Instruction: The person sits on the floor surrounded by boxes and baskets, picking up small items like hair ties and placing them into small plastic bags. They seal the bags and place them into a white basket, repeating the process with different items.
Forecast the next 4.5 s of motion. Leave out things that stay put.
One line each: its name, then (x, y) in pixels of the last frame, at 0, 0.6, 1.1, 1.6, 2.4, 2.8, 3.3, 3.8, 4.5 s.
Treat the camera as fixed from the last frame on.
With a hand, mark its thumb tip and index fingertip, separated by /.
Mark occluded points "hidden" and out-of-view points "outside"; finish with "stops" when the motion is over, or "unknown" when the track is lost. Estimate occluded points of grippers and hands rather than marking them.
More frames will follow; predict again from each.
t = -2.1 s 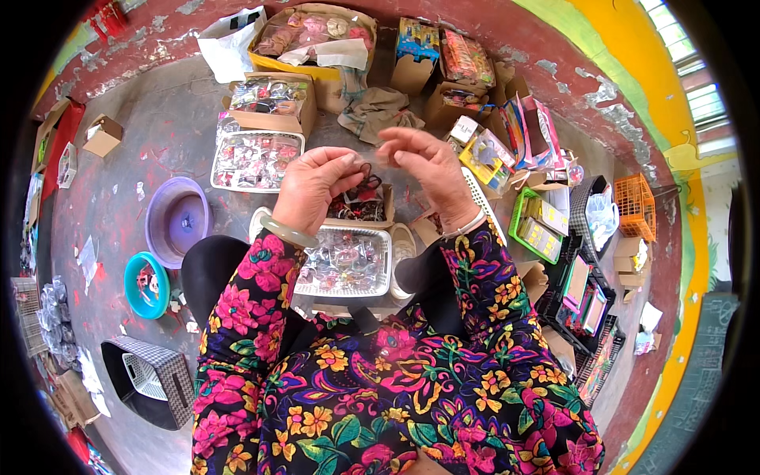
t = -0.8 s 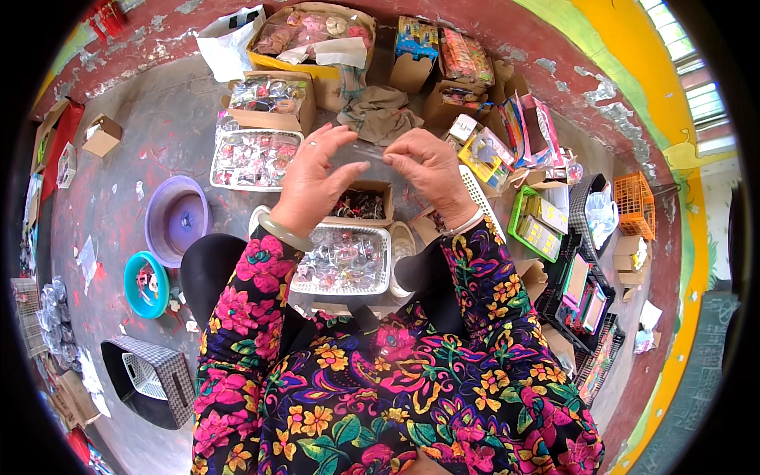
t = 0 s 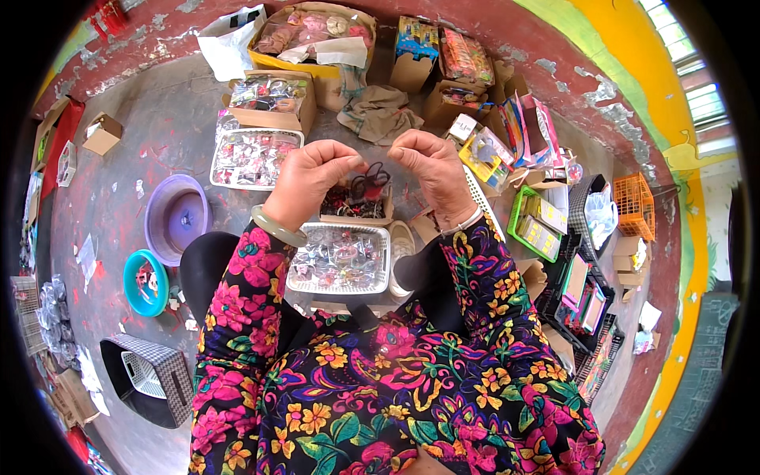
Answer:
clear bag with red-ornament hair tie: (369, 178) (378, 165) (347, 146) (344, 149) (352, 150) (354, 149) (346, 145) (344, 142) (359, 163)
left hand: (353, 159)/(359, 161) (369, 167)/(371, 173) (353, 156)/(354, 152) (352, 160)/(354, 149) (348, 157)/(349, 150) (350, 153)/(351, 146) (340, 149)/(342, 143) (339, 145)/(340, 141) (328, 145)/(342, 150)
right hand: (397, 151)/(393, 154) (401, 130)/(394, 138) (377, 154)/(373, 158) (368, 161)/(366, 157) (385, 144)/(377, 142) (388, 143)/(380, 144) (380, 146)/(376, 150) (376, 150)/(373, 155) (390, 155)/(387, 159)

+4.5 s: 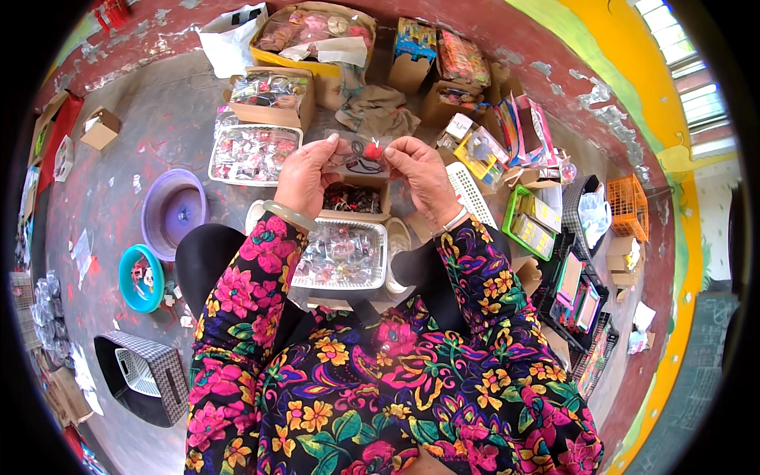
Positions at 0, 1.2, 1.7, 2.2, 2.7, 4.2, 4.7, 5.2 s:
clear bag with red-ornament hair tie: (361, 156) (341, 244) (334, 244) (325, 244) stops
stack of clear bags with red strips: (460, 207) (460, 207) (460, 207) (460, 207) (450, 209) (327, 133) (339, 140) (339, 141)
left hand: (330, 138)/(343, 144) (269, 142)/(291, 140) (274, 129)/(290, 132) (199, 110)/(203, 124) (250, 112)/(253, 128) (301, 130)/(311, 122) (336, 140)/(348, 134) (334, 147)/(343, 141)
right hand: (390, 150)/(387, 153) (356, 244)/(358, 246) (324, 256)/(328, 254) (501, 157)/(497, 161) (456, 217)/(462, 214) (358, 165)/(354, 169) (347, 136)/(350, 135) (349, 140)/(359, 140)

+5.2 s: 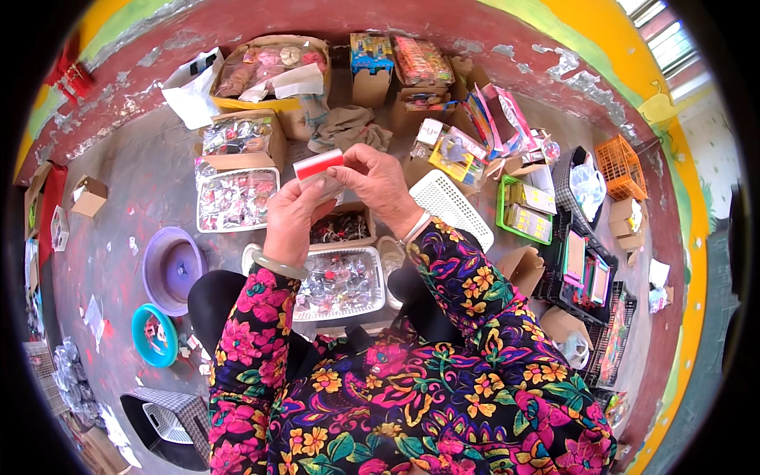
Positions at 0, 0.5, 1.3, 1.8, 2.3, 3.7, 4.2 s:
stack of clear bags with red strips: (322, 175) (318, 175) (322, 178) (326, 182) (328, 185) (334, 196) (333, 197)
left hand: (318, 182)/(326, 174) (315, 183)/(325, 176) (320, 183)/(330, 179) (324, 187)/(333, 187) (324, 194)/(334, 183) (325, 194)/(340, 196) (326, 195)/(339, 198)
right hand: (331, 171)/(342, 169) (333, 175)/(347, 176) (338, 180)/(342, 174) (342, 186)/(340, 176) (346, 184)/(341, 175) (339, 205)/(336, 200) (342, 189)/(340, 192)

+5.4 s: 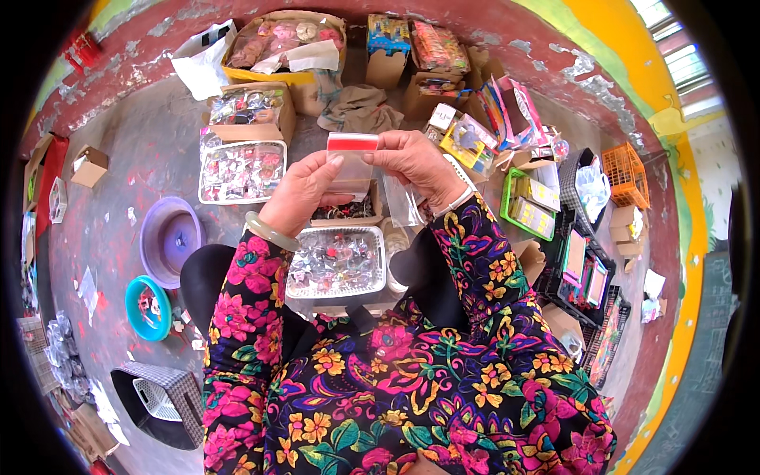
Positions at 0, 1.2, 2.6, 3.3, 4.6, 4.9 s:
stack of clear bags with red strips: (350, 162) (452, 205) hidden hidden hidden hidden
single clear bag with red strip: (404, 199) (339, 191) (339, 184) (335, 163) (341, 162) (343, 157)
left hand: (338, 159)/(350, 156) (337, 171)/(344, 173) (346, 182)/(348, 172) (314, 167)/(321, 147) (327, 165)/(334, 147) (325, 164)/(328, 150)
right hand: (367, 155)/(367, 159) (466, 215)/(467, 219) (352, 173)/(348, 174) (349, 147)/(340, 150) (350, 141)/(348, 152) (362, 128)/(360, 148)

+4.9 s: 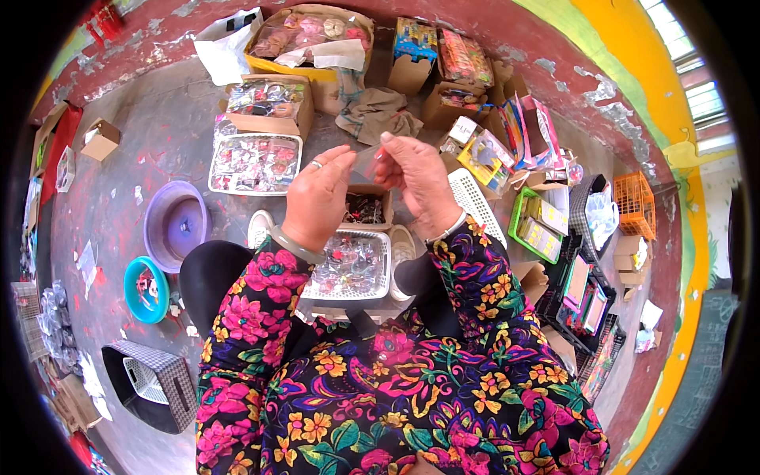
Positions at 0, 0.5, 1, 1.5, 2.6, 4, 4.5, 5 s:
single clear bag with red strip: (366, 163) (356, 165) (360, 184) (354, 172) (365, 171) (318, 151) (298, 172) (308, 166)
left hand: (346, 168)/(351, 154) (352, 168)/(363, 163) (353, 175)/(366, 162) (347, 161)/(361, 160) (361, 174)/(367, 165) (310, 149)/(320, 143) (288, 170)/(303, 162) (299, 168)/(313, 161)
right hand: (388, 136)/(383, 156) (373, 175)/(371, 158) (370, 181)/(370, 165) (360, 185)/(353, 171) (366, 185)/(359, 178) (363, 199)/(357, 198) (356, 213)/(351, 207) (361, 211)/(360, 207)

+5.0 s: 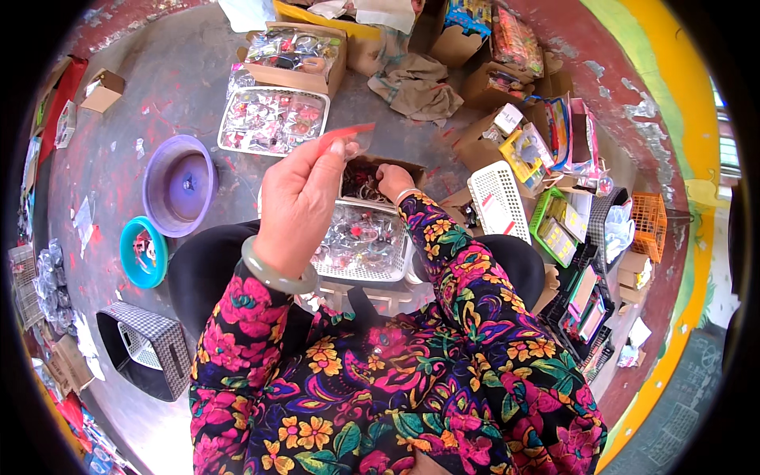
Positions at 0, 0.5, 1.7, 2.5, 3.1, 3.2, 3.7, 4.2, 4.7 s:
single clear bag with red strip: (349, 142) (358, 154) (364, 134) (370, 152) (386, 168) (387, 169) (394, 179) (396, 180) (392, 171)
black hair tie with brown ornament: hidden hidden (426, 128) (447, 125) (412, 158) (410, 165) (414, 174) (414, 182) (413, 157)
left hand: (338, 146)/(354, 136) (348, 157)/(362, 146) (346, 118)/(370, 109) (365, 136)/(380, 132) (386, 159)/(401, 154) (384, 160)/(400, 154) (400, 171)/(411, 166) (407, 190)/(412, 167) (399, 173)/(407, 157)
right hand: (381, 183)/(380, 178) (366, 190)/(373, 188) (442, 138)/(450, 95) (473, 121)/(463, 105) (430, 152)/(424, 142) (426, 159)/(420, 150) (421, 159)/(422, 156) (417, 166)/(425, 166) (451, 187)/(438, 125)

